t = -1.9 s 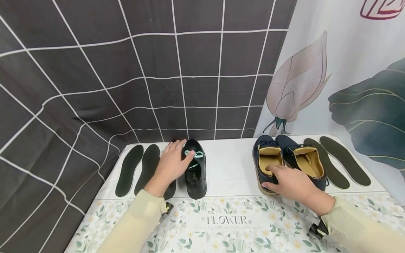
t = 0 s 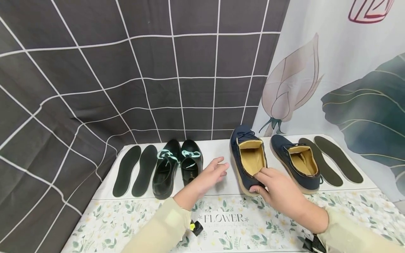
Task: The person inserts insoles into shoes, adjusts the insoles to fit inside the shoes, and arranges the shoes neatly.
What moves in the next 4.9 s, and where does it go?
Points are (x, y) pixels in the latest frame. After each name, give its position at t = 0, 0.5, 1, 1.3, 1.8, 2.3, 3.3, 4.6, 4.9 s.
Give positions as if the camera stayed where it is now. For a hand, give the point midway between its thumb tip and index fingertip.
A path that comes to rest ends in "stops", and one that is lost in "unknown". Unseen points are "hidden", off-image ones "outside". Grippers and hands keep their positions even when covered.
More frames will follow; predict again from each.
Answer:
navy shoe with tan lining: (249, 159) (239, 163) (235, 171) (235, 173) (234, 174) stops
left hand: (228, 160) (233, 166) (230, 173) (230, 174) (229, 176) (227, 164) stops
right hand: (254, 187) (244, 195) (240, 201) (239, 201) (238, 203) (239, 203) (239, 203) (256, 176) (273, 158)

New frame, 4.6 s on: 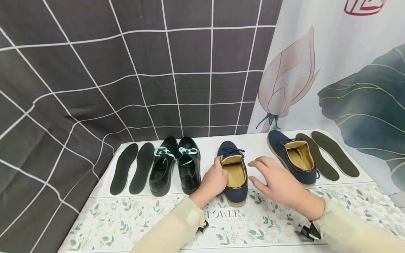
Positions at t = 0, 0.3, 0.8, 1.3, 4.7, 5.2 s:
right hand: (253, 172) (269, 154) (290, 140) (314, 133) unknown

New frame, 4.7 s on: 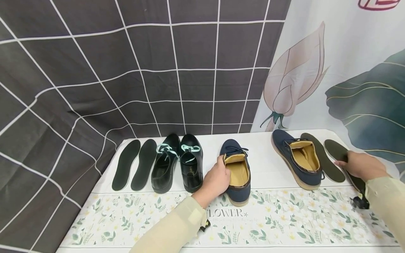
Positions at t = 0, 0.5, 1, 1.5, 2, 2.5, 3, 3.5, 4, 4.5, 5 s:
dark olive insole: hidden hidden (348, 164) (349, 154) (332, 151) (307, 159) (288, 172) (275, 187) (267, 195) (257, 194) (247, 186)

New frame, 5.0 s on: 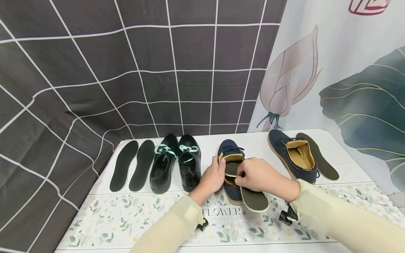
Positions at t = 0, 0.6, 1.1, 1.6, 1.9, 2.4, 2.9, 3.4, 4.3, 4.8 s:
dark olive insole: (246, 184) (239, 179) (237, 181) (237, 180) (236, 176) (234, 173) (234, 172) (233, 172) stops
right hand: (243, 182) (239, 179) (239, 181) (238, 196) (238, 188) (237, 185) (237, 185) (236, 185) (239, 187) (235, 185)

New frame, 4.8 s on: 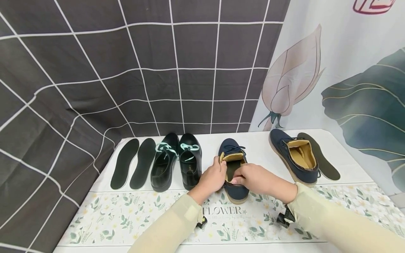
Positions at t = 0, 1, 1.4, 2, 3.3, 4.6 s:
right hand: (236, 184) (243, 184) (244, 184) (241, 184) (245, 185) (246, 189)

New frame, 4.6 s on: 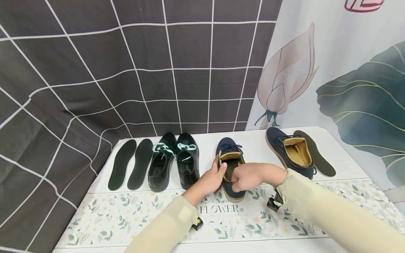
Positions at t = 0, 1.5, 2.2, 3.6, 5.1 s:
navy shoe with tan lining: (231, 169) (231, 168) (232, 167) (261, 153) (263, 156)
dark olive insole: (231, 168) (231, 167) (232, 167) (262, 153) (265, 156)
left hand: (225, 158) (222, 164) (219, 167) (250, 167) (232, 173)
right hand: (243, 187) (234, 189) (238, 189) (272, 172) (297, 165)

